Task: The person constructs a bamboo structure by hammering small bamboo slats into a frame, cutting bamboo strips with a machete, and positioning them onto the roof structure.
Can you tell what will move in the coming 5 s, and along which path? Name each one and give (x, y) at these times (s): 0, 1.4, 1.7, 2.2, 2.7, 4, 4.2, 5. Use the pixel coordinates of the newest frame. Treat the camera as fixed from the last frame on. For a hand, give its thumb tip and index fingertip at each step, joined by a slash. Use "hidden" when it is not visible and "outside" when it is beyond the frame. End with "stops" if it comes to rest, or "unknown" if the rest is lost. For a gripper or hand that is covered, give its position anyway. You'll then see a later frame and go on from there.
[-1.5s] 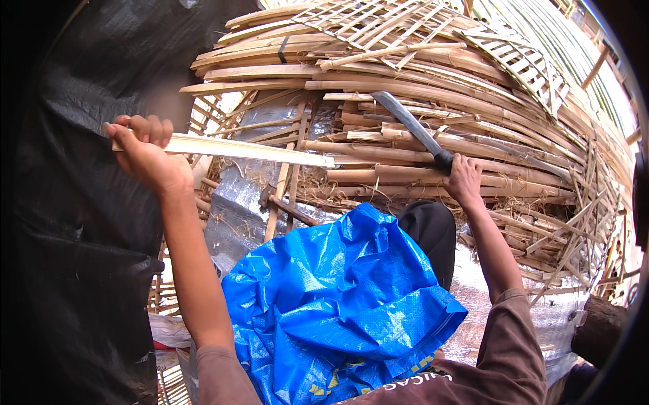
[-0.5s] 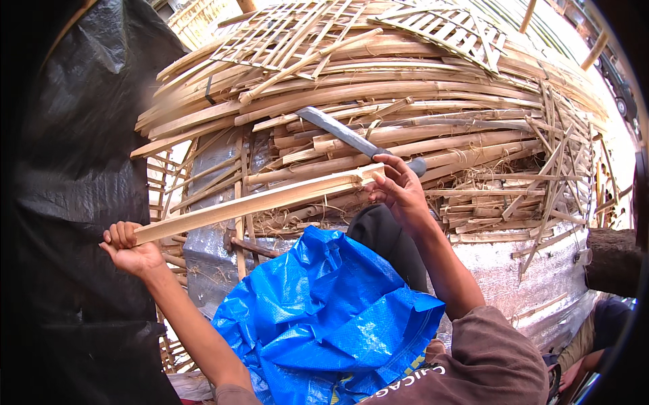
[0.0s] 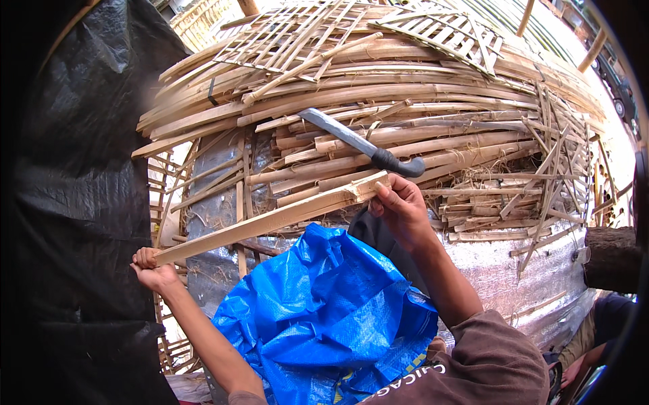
wide pale bamboo slat: (279, 218) (537, 189) stops
thin tan bamboo slat: hidden (456, 190) (456, 190) (456, 190) (467, 192) (486, 198) (465, 196) (400, 151)
left hand: (125, 259)/(139, 266) (180, 325)/(180, 322) (192, 339)/(195, 336) stops
right hand: (382, 186)/(380, 195) (529, 218)/(533, 214) (489, 219)/(495, 212) (487, 194)/(494, 177) (473, 217)/(474, 203) (432, 197)/(435, 188) (411, 181)/(415, 175) (271, 122)/(274, 111)

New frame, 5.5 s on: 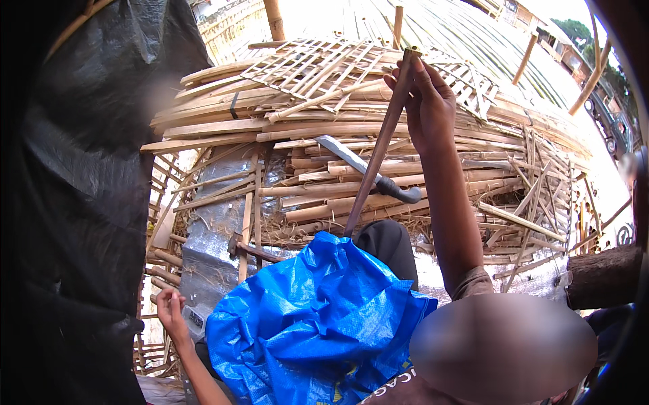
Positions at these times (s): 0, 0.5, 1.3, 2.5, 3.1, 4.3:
machete with black handle: (365, 169) (365, 169) (365, 169) (362, 172) (349, 166) (278, 192)
thin tan bamboo slat: (379, 148) (352, 175) (253, 205) (244, 189) (248, 188) (252, 187)
left hand: (176, 295)/(175, 291) (294, 255)/(277, 227) (257, 242)/(258, 227) (171, 186)/(214, 181) (161, 157)/(195, 182) (186, 150)/(216, 176)
right hand: (420, 65)/(405, 59) (425, 107)/(411, 98) (349, 215)/(349, 198) (385, 207)/(392, 191) (365, 212)/(371, 200) (306, 246)/(310, 226)

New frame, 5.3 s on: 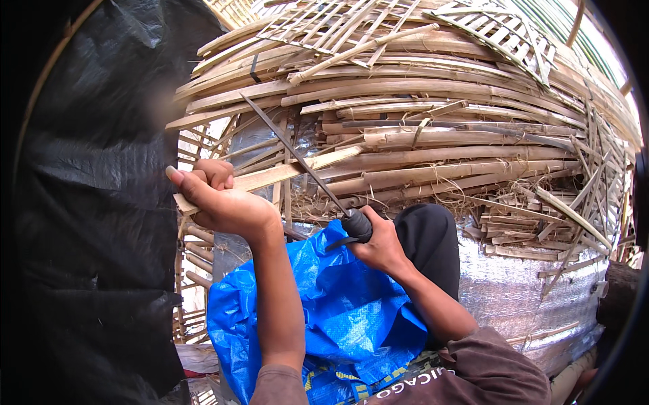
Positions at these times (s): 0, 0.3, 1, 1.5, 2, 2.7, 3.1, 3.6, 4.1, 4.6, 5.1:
machete with black handle: (314, 177) (271, 197) (337, 167) (311, 169) (352, 169) (366, 159) (371, 162) (368, 164) (374, 164) (370, 164) (385, 171)
thin tan bamboo slat: (272, 175) (267, 178) (271, 169) (262, 155) (262, 146) (283, 132) (277, 134) (279, 120) (285, 108) (254, 113) (284, 115)
left hand: (170, 170)/(209, 196) (167, 173)/(204, 198) (177, 155)/(210, 171) (169, 131)/(201, 151) (190, 116)/(229, 139) (203, 97)/(240, 132) (201, 107)/(234, 134) (212, 84)/(239, 112) (224, 72)/(253, 94) (178, 81)/(207, 107) (212, 79)/(239, 99)
right hand: (344, 242)/(352, 218) (328, 258)/(334, 229) (356, 228)/(363, 210) (343, 236)/(352, 216) (356, 222)/(367, 209) (359, 221)/(371, 206) (362, 218)/(374, 204) (361, 221)/(372, 207) (362, 220)/(373, 206) (361, 223)/(371, 211) (362, 224)/(372, 215)

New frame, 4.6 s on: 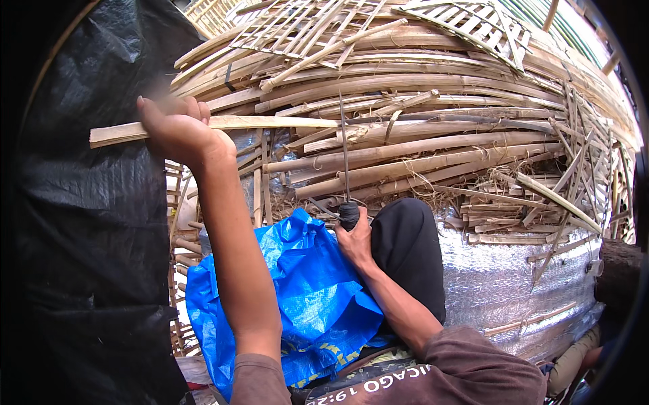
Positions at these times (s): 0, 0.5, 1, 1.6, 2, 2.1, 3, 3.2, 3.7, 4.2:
machete with black handle: (346, 162) (361, 168) (353, 172) (347, 169) (355, 174) (354, 174) (348, 166) (343, 163) (332, 171) (317, 175)
thin tan bamboo slat: (221, 123) (251, 122) (256, 116) (242, 122) (248, 114) (247, 115) (256, 125) (255, 119) (256, 119) (249, 127)
left hand: (148, 98)/(176, 121) (180, 93)/(207, 110) (195, 85)/(226, 98) (171, 94)/(199, 111) (180, 84)/(199, 90) (180, 85)/(198, 91) (202, 80)/(214, 122) (207, 69)/(214, 113) (204, 70)/(211, 111) (198, 82)/(205, 120)
right hand: (341, 221)/(350, 208) (342, 223)/(351, 212) (341, 225)/(353, 214) (337, 230)/(351, 216) (343, 226)/(356, 215) (341, 228)/(354, 217) (339, 226)/(350, 211) (337, 229)/(349, 212) (331, 239)/(342, 220) (331, 239)/(344, 222)

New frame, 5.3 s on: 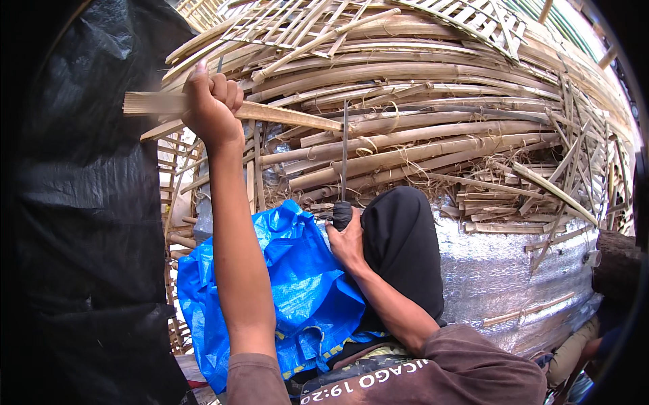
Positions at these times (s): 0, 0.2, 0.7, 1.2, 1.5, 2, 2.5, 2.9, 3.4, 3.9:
machete with black handle: (344, 167) (312, 169) (327, 168) (277, 152) (309, 147) (311, 150) (297, 148) (300, 144) (344, 141) (372, 138)
thin tan bamboo slat: (241, 109) (241, 110) (248, 109) (248, 121) (243, 125) (238, 118) (249, 124) (244, 127) (253, 118) (248, 117)
left hand: (201, 63)/(202, 104) (198, 65)/(200, 104) (208, 58)/(207, 100) (170, 91)/(207, 121) (159, 106)/(199, 128) (92, 126)/(146, 111) (106, 158)/(169, 137) (112, 174)/(175, 139) (112, 165)/(174, 135) (108, 140)/(163, 126)
right hand: (329, 224)/(344, 209) (321, 233)/(336, 215) (322, 229)/(336, 213) (309, 237)/(318, 209) (327, 225)/(334, 203) (337, 232)/(344, 204) (337, 239)/(338, 206) (347, 227)/(348, 197) (366, 208)/(369, 187) (407, 182)/(404, 163)

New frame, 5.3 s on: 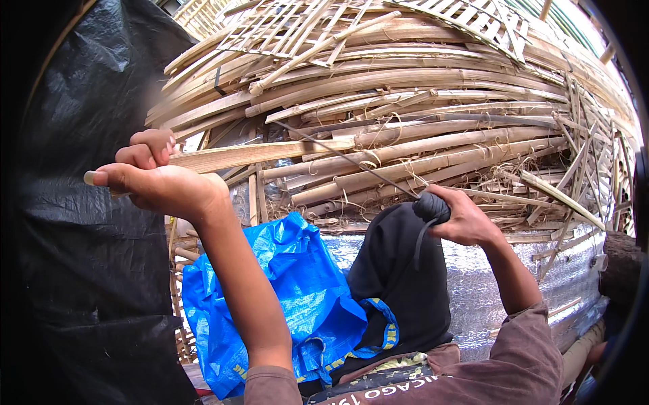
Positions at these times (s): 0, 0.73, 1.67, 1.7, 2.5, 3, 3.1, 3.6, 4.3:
machete with black handle: (370, 170) (405, 167) (450, 169) (447, 168) (417, 191) (411, 189) (409, 191) (370, 204) (306, 183)
thin tan bamboo slat: (238, 155) (240, 159) (221, 146) (212, 151) (197, 163) (232, 154) (239, 154) (232, 160) (222, 156)
left hand: (89, 180)/(143, 174) (96, 194)/(151, 181) (187, 121)/(179, 114) (176, 121)/(177, 111) (232, 142)/(249, 160) (270, 127)/(286, 141) (278, 125)/(291, 140) (142, 148)/(173, 150) (114, 188)/(169, 156)
right hand: (432, 228)/(423, 203) (448, 211)/(444, 192) (461, 256)/(468, 235) (459, 256)/(466, 234) (444, 272)/(447, 247) (431, 268)/(438, 246) (426, 268)/(433, 245) (392, 275)/(398, 248) (321, 254)/(332, 228)

